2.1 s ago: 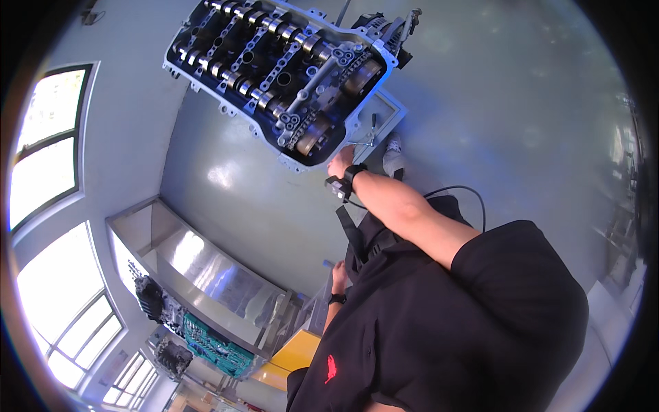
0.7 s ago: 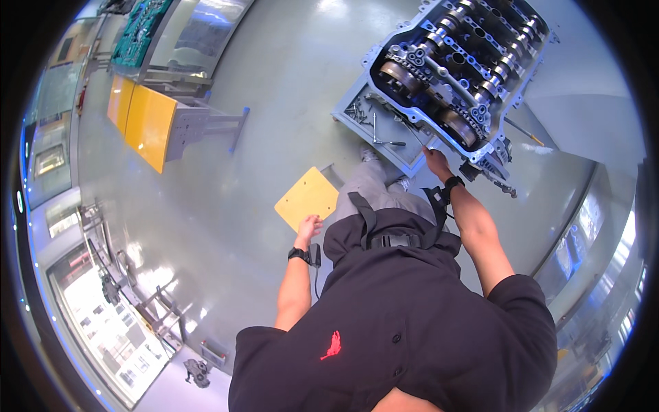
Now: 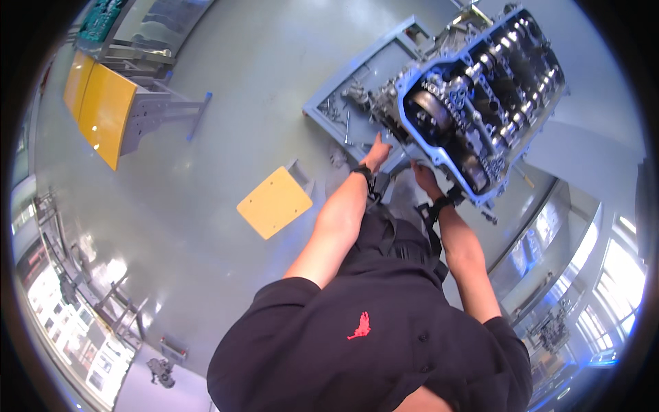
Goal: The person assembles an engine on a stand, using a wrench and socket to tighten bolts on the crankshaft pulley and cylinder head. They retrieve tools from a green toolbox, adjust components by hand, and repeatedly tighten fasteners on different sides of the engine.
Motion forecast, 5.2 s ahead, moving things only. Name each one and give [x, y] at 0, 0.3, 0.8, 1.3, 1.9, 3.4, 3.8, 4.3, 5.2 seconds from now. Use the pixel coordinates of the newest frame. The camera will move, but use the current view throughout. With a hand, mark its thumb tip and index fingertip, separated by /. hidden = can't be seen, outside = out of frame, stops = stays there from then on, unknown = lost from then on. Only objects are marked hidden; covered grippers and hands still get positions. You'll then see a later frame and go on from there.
silver combination wrench: [410, 161] [410, 158] [410, 161] [411, 157] [412, 149] [415, 146] [411, 151] stops
left hand: [393, 147]/[383, 133] [403, 140]/[391, 122] [407, 141]/[386, 124] [409, 148]/[418, 157] [411, 147]/[417, 156] [412, 147]/[419, 160] [416, 152]/[420, 160] [417, 158]/[414, 159] [412, 155]/[414, 159]
right hand: [412, 163]/[413, 170] [414, 162]/[414, 172] [411, 162]/[412, 174] [453, 166]/[466, 172] unknown

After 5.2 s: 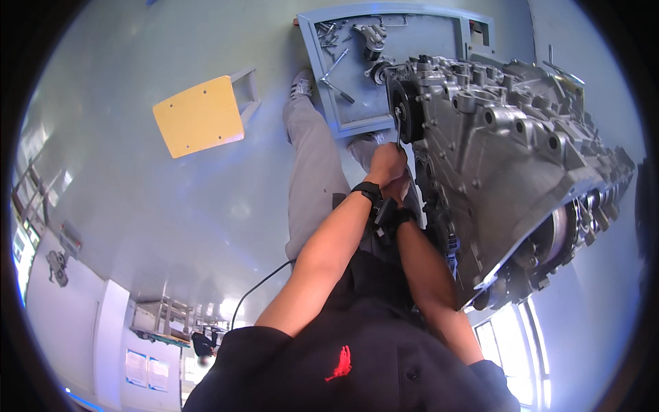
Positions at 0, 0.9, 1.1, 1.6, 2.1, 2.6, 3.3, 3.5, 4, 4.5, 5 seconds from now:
silver combination wrench: [398, 142] [399, 139] [395, 138] [398, 149] [400, 137] [374, 134] [361, 187] [352, 207] [329, 211] [331, 166] [302, 190]
ratchet with extension and socket: [325, 79] [325, 79] [325, 79] [325, 79] [325, 79] [325, 79] [325, 79] [325, 79] [337, 81] [303, 134] [283, 163]
left hand: [401, 152]/[398, 156] [403, 146]/[397, 144] [402, 151]/[395, 146] [357, 140]/[356, 142] [241, 118]/[245, 121] [298, 119]/[301, 123] [293, 93]/[297, 94] [321, 80]/[322, 81] [334, 80]/[334, 78] [304, 118]/[311, 120] [259, 125]/[276, 125]
right hand: [379, 170]/[388, 168] [382, 162]/[387, 161] [379, 162]/[382, 163] [386, 160]/[385, 164] [400, 138]/[390, 152] [368, 133]/[367, 146] [358, 188]/[364, 196] [350, 205]/[354, 210] [326, 211]/[329, 216] [321, 168]/[323, 166] [276, 204]/[288, 186]

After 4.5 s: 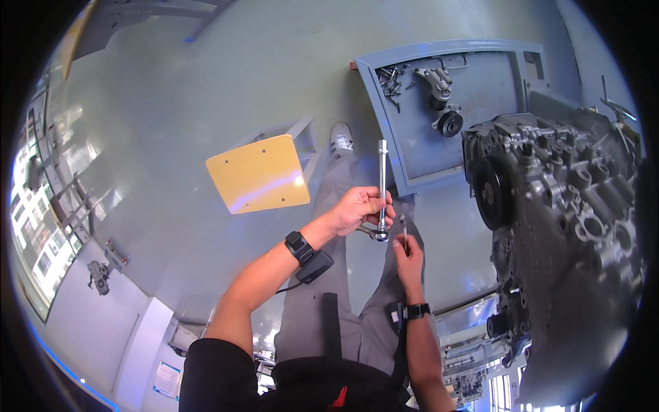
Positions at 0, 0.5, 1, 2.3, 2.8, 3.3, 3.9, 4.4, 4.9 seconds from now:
silver combination wrench: [406, 243] [388, 302] [407, 341] [414, 373] [407, 407] outside outside outside outside
ratchet with extension and socket: [382, 219] [376, 294] [420, 346] [408, 366] outside [450, 394] outside outside outside
left hand: [383, 200]/[389, 201] [355, 263]/[375, 261] [403, 336]/[427, 337] [434, 313]/[461, 333] [487, 406]/[518, 403] [460, 348]/[470, 337] [501, 391]/[514, 397] [487, 403]/[504, 391] [464, 384]/[461, 371]
right hand: [396, 245]/[398, 242] [360, 315]/[374, 296] [368, 353]/[392, 334] [401, 376]/[419, 369] outside/[402, 400] [412, 410]/[427, 407] [421, 408]/[432, 406] outside outside

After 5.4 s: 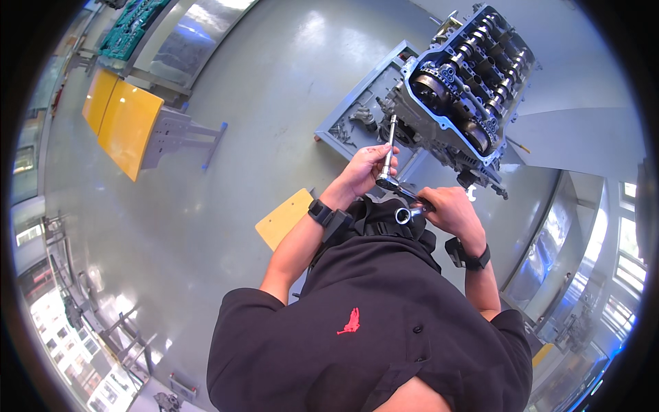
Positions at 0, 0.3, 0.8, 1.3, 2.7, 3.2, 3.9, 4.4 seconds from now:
silver combination wrench: [432, 206] [412, 202] [392, 193] [408, 188] [415, 192] [403, 208] [421, 211] [426, 209]
ratchet with extension and socket: [387, 179] [384, 174] [378, 156] [386, 149] [374, 189] [382, 174] [411, 189] [416, 184]
left hand: [388, 147]/[397, 153] [380, 143]/[391, 148] [364, 127]/[376, 130] [360, 128]/[372, 127] [360, 161]/[358, 171] [360, 161]/[365, 165] [413, 160]/[421, 167] [415, 156]/[424, 162]
right hand: [425, 208]/[427, 201] [407, 205]/[407, 194] [382, 195]/[382, 185] [392, 180]/[397, 177] [407, 183]/[401, 192] [395, 206]/[393, 194] [404, 209]/[414, 194] [415, 199]/[418, 195]

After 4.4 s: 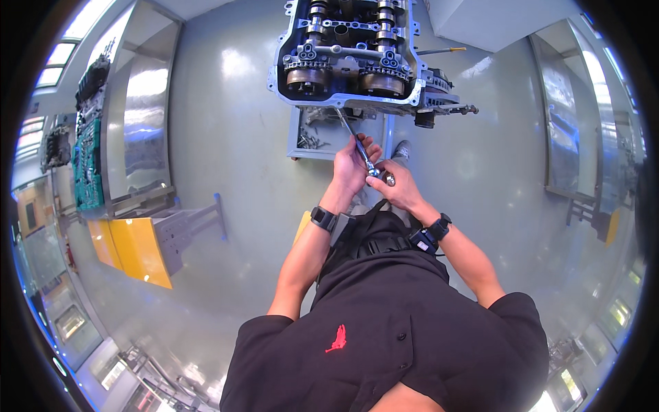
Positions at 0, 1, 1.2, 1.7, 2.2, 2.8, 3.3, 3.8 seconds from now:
silver combination wrench: [391, 182] [378, 175] [377, 172] [376, 171] [371, 169] [385, 167] [395, 155] [382, 179]
ratchet with extension and socket: [369, 165] [356, 164] [357, 163] [355, 161] [351, 160] [362, 162] [372, 154] [360, 172]
left hand: [353, 138]/[364, 138] [343, 143]/[355, 144] [343, 143]/[355, 143] [340, 142]/[350, 142] [336, 145]/[347, 143] [340, 145]/[352, 144] [346, 152]/[357, 149] [341, 173]/[349, 170]
right hand: [372, 182]/[379, 172] [360, 178]/[366, 175] [361, 180]/[367, 173] [359, 177]/[362, 172] [356, 177]/[361, 172] [375, 181]/[374, 164] [389, 158]/[385, 158] [375, 165]/[373, 171]

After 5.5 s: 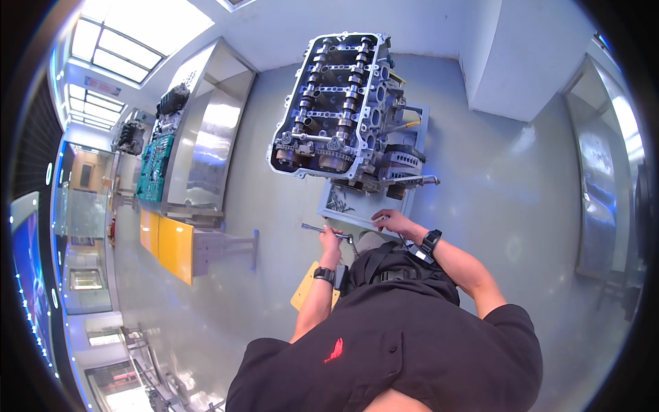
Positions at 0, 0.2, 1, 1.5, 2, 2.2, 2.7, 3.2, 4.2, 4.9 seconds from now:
silver combination wrench: [383, 218] [393, 215] [413, 250] [375, 265] [316, 224] [273, 200] [247, 173] [276, 203] [331, 200] [327, 192]
ratchet with extension and socket: [343, 237] [324, 244] [357, 213] [356, 217] stops
left hand: [325, 225]/[333, 229] [311, 234]/[318, 238] [357, 209]/[360, 214] [353, 214]/[354, 218] [315, 226]/[321, 223] [291, 226]/[297, 222] [248, 184]/[252, 193] [269, 210]/[274, 218] [275, 159]/[282, 156] [281, 161]/[286, 156]
right hand: [376, 226]/[374, 220] [386, 220]/[385, 217] [408, 256]/[409, 252] [371, 264]/[375, 264] [311, 226]/[312, 224] [264, 204]/[266, 200] [237, 172]/[240, 167] [266, 199]/[277, 198] [339, 202]/[331, 198] [340, 192]/[328, 188]

